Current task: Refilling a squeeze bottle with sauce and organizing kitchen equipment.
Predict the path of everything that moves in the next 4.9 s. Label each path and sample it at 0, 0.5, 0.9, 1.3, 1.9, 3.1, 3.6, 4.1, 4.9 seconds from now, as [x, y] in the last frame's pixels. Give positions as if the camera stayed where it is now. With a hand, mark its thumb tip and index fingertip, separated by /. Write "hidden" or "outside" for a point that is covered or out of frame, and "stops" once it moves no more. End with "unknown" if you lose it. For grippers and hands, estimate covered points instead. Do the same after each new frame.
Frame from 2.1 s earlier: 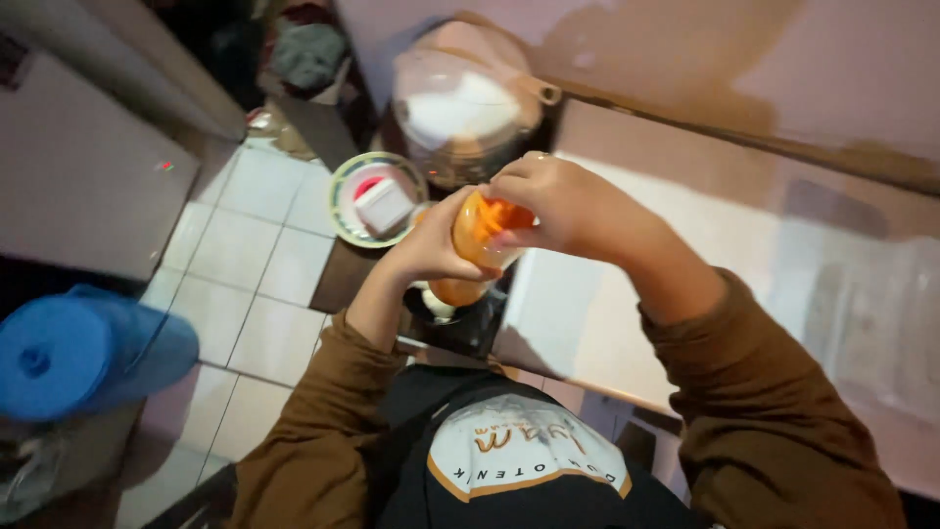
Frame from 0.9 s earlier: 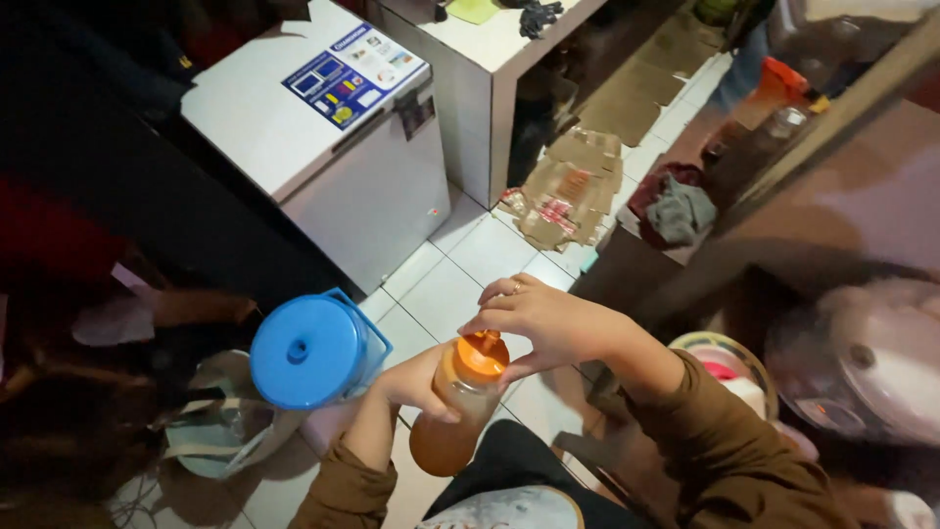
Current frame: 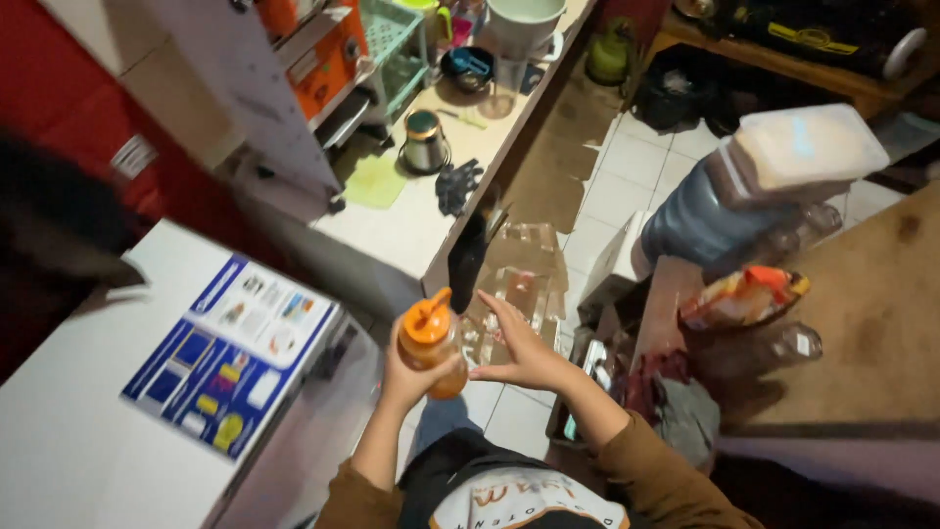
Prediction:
squeeze bottle with orange cap: [432, 347] [493, 147] [476, 87] [473, 85] [473, 85] [473, 85] hidden hidden hidden
steel and green electric grinder: [425, 143] [425, 143] [420, 136] [421, 149] [410, 151] outside [723, 1] outside outside
left hand: [460, 361]/[422, 312] [488, 175]/[443, 138] [448, 140]/[390, 134] [443, 154]/[403, 137] [429, 160]/[404, 134] outside outside outside outside
right hand: [468, 385]/[476, 294] [483, 200]/[517, 150] [471, 139]/[484, 99] [491, 168]/[484, 155] [455, 176]/[457, 168] outside outside [870, 121]/[871, 120] outside

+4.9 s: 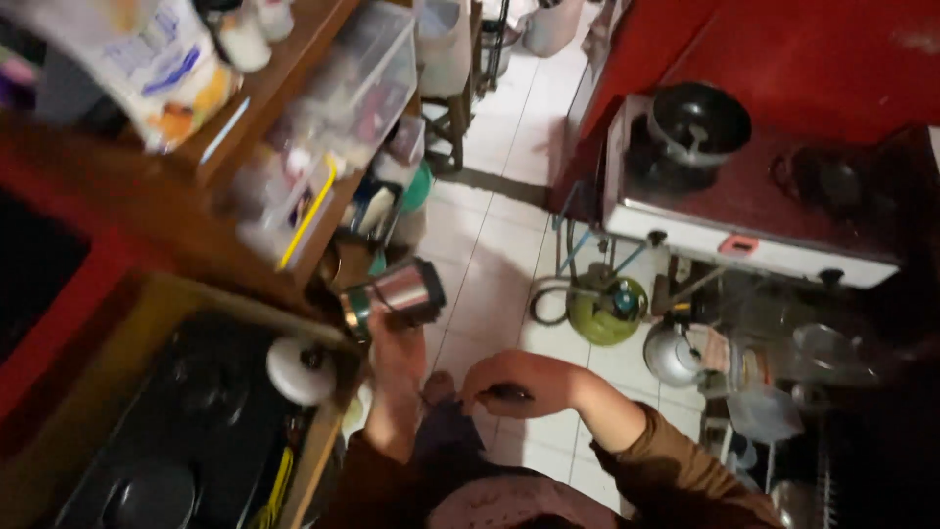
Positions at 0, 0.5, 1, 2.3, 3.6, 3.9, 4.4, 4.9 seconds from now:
steel and green electric grinder: [394, 298] [499, 116] outside outside outside outside outside outside
left hand: [375, 296]/[379, 278] [502, 119]/[496, 116] outside outside outside outside outside outside
right hand: [474, 401]/[457, 412] [531, 59]/[523, 56] outside outside outside outside outside outside

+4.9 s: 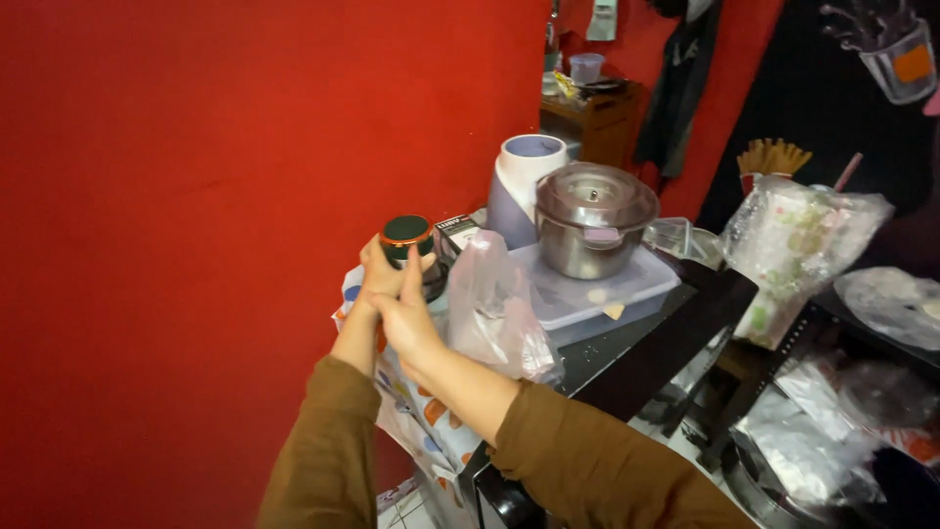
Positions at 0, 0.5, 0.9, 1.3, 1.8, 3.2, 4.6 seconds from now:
left hand: [433, 264]/[391, 232] [352, 311]/[309, 265] [731, 348]/[691, 299] [824, 358]/[818, 342] [694, 288]/[687, 290] [454, 172]/[451, 174] [256, 211]/[254, 217]
right hand: [368, 298]/[416, 248] [348, 394]/[353, 275] [792, 343]/[788, 266] [890, 355]/[871, 334] [759, 266]/[746, 261] [476, 168]/[481, 171] [281, 168]/[276, 171]

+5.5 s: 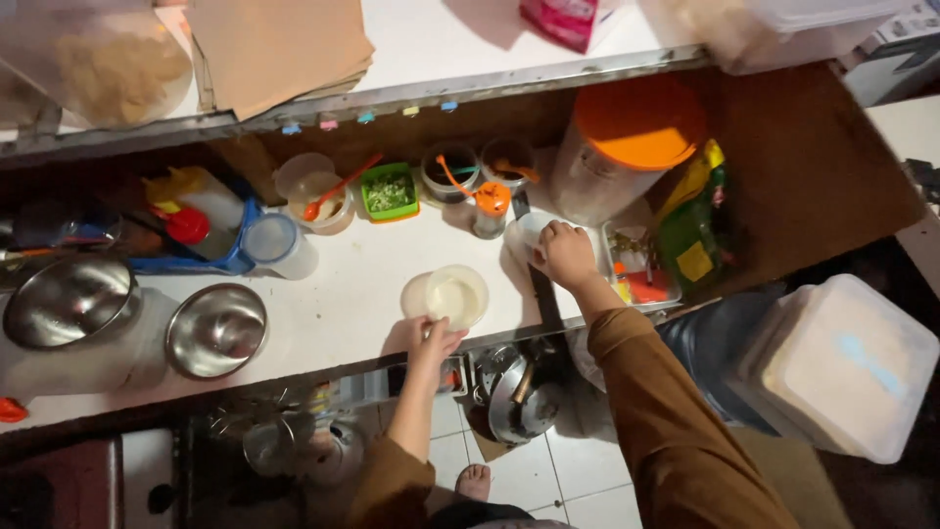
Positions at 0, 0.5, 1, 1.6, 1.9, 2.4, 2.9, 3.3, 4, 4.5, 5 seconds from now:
small round plastic container: [451, 298] [567, 391] outside outside outside outside outside hidden hidden hidden hidden
round translucent plastic lid: [535, 238] [735, 433] outside outside outside outside outside hidden hidden hidden hidden
left hand: [448, 317]/[435, 317] [560, 416]/[554, 406] outside outside outside outside outside outside outside outside outside
right hand: [538, 257]/[547, 241] [701, 404]/[713, 399] outside outside outside outside outside outside outside outside outside

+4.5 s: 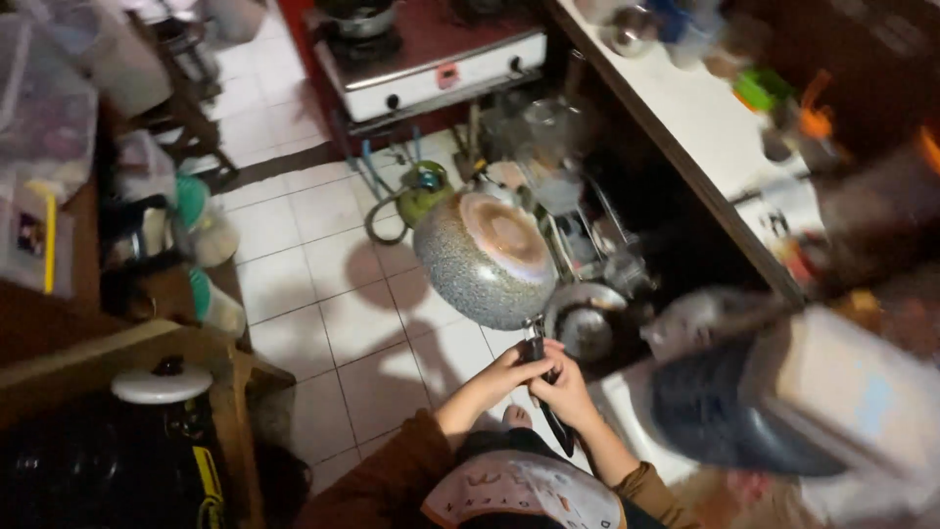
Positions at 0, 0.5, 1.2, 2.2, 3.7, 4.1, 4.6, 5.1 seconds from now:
grey frying pan with black handle: [486, 260] [371, 213] [106, 3] outside outside stops
black plate with grater and fork: hidden hidden hidden outside outside outside [54, 45] [116, 76]
left hand: [555, 359]/[558, 344] [461, 256]/[466, 264] [235, 72]/[238, 102] [57, 114]/[48, 135] outside outside/[7, 23] [57, 82]/[64, 95] [132, 122]/[132, 127]
right hand: [529, 381]/[528, 363] [460, 287]/[469, 289] [261, 133]/[262, 123] [83, 144]/[50, 132] outside outside outside [184, 95]/[158, 84]

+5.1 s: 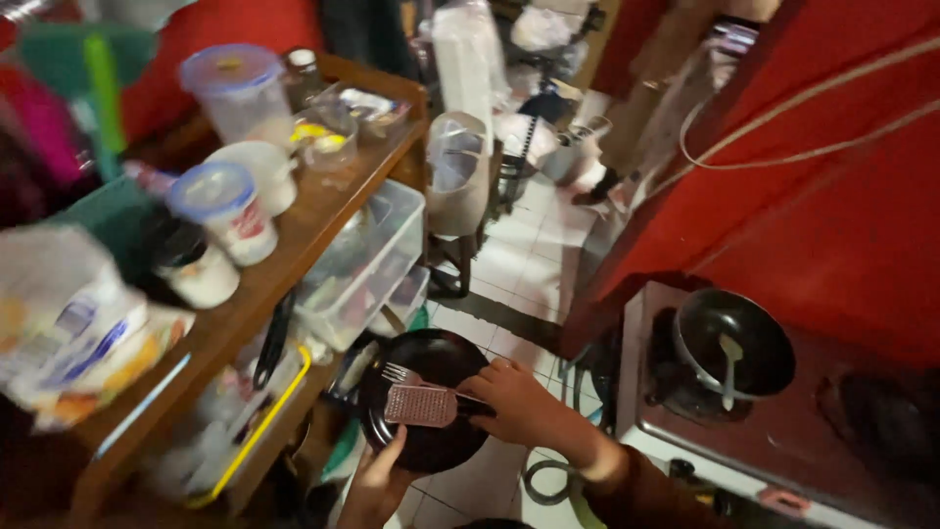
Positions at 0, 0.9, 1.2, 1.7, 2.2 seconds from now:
black plate with grater and fork: [426, 400] outside hidden hidden hidden
left hand: [403, 430]/[402, 406] outside unknown
right hand: [473, 426]/[459, 394] outside outside outside unknown

